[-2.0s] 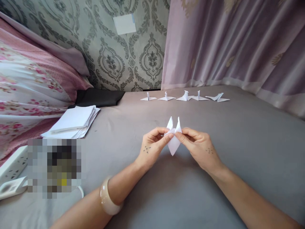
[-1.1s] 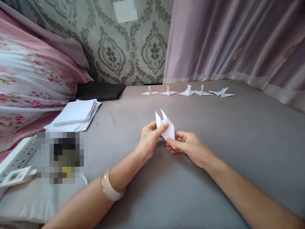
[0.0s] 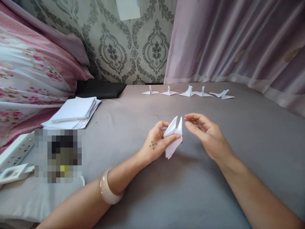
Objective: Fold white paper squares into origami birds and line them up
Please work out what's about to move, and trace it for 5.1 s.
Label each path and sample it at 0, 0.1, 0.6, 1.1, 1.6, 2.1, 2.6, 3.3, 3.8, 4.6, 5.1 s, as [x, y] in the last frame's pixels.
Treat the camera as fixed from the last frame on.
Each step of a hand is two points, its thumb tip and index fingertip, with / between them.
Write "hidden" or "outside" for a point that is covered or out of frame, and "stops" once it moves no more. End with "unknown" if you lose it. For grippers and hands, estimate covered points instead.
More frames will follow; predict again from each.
white origami bird: [173, 137] [175, 139] [182, 134] [178, 133] [178, 134] [177, 136] [179, 137] [180, 140] [180, 142] [175, 135] [177, 136]
left hand: [181, 135]/[171, 129] [183, 138]/[174, 131] [180, 142]/[179, 138] [174, 134]/[178, 132] [174, 133]/[176, 133] [173, 135]/[172, 137] [172, 136]/[173, 139] [180, 140]/[182, 135] [182, 139]/[180, 141] [176, 130]/[172, 133] [177, 130]/[172, 136]
right hand: [187, 122]/[185, 120] [188, 124]/[183, 121] [191, 127]/[196, 125] [190, 133]/[183, 128] [188, 131]/[184, 134] [186, 134]/[184, 133] [184, 133]/[184, 136] [186, 135]/[186, 130] [186, 128]/[186, 129] [175, 133]/[175, 129] [179, 128]/[175, 128]

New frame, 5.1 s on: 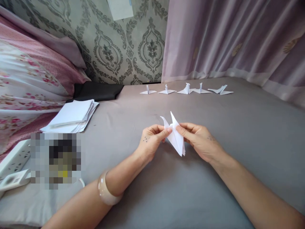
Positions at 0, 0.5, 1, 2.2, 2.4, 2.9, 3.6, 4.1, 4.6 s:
white origami bird: [175, 135] [166, 135] [165, 136] [165, 136] [165, 132] [166, 136] [165, 134] [165, 136] [167, 133]
left hand: [174, 129]/[169, 135] [163, 127]/[164, 134] [156, 139]/[163, 135] [159, 134]/[159, 134] [163, 141]/[164, 143] [156, 147]/[159, 150] [158, 141]/[165, 133] [155, 138]/[164, 134] [158, 136]/[166, 127]
right hand: [176, 127]/[173, 128] [175, 136]/[166, 134] [173, 137]/[167, 136] [169, 133]/[172, 134] [170, 137]/[162, 136] [178, 140]/[169, 139] [172, 136]/[166, 133] [177, 139]/[166, 133] [171, 125]/[169, 125]

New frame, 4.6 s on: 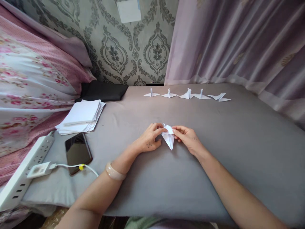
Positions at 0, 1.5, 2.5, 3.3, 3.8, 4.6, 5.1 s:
white origami bird: [168, 136] [166, 139] [166, 142] [167, 140] [158, 128] [159, 129] [156, 131]
left hand: [160, 139]/[167, 131] [162, 134]/[162, 137] [165, 135]/[163, 136] [164, 143]/[168, 138] [154, 129]/[147, 119] [156, 130]/[156, 135] [159, 129]/[157, 126]
right hand: [172, 130]/[170, 129] [172, 135]/[168, 136] [176, 140]/[166, 137] [179, 138]/[172, 136] [178, 134]/[175, 129] [166, 135]/[159, 134] [157, 139]/[156, 138]

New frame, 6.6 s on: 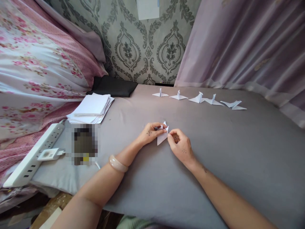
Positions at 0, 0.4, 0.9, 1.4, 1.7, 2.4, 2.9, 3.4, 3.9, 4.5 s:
left hand: [168, 131]/[167, 129] [168, 131]/[169, 132] [168, 132]/[170, 132] stops
right hand: [169, 135]/[169, 136] [168, 129]/[170, 133] [169, 128]/[170, 134] [170, 130]/[170, 132] [169, 129]/[171, 134] [171, 132]/[171, 134] stops

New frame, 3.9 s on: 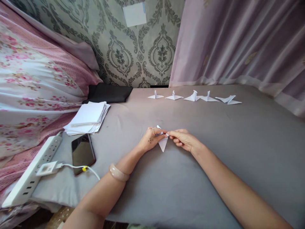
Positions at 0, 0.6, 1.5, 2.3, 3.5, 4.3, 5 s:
white origami bird: [163, 139] [162, 139] [164, 135] [164, 130] [162, 135] stops
left hand: [167, 135]/[170, 135] [168, 134]/[169, 135] [165, 133]/[164, 131] [165, 130]/[161, 123] [164, 131]/[164, 131] [165, 132]/[166, 131] [164, 131]/[169, 130]
right hand: [167, 135]/[171, 136] [167, 134]/[170, 136] [171, 130]/[168, 128] [170, 137]/[163, 133] [166, 135]/[163, 133] [169, 132]/[166, 132] [167, 128]/[164, 131]

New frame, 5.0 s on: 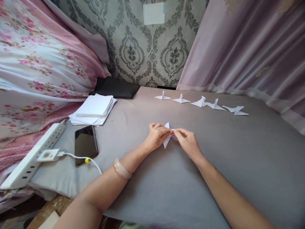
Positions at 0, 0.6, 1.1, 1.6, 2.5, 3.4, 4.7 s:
left hand: [170, 133]/[175, 133] [171, 133]/[175, 132] [172, 134]/[175, 134] [172, 134]/[174, 135] [173, 134]/[174, 135] [173, 134]/[172, 135] [156, 115]/[159, 119]
right hand: [174, 130]/[170, 133] [173, 130]/[171, 133] [173, 133]/[172, 134] [173, 134]/[173, 134] [171, 134]/[174, 136] [174, 136]/[171, 137] [169, 138]/[168, 138]

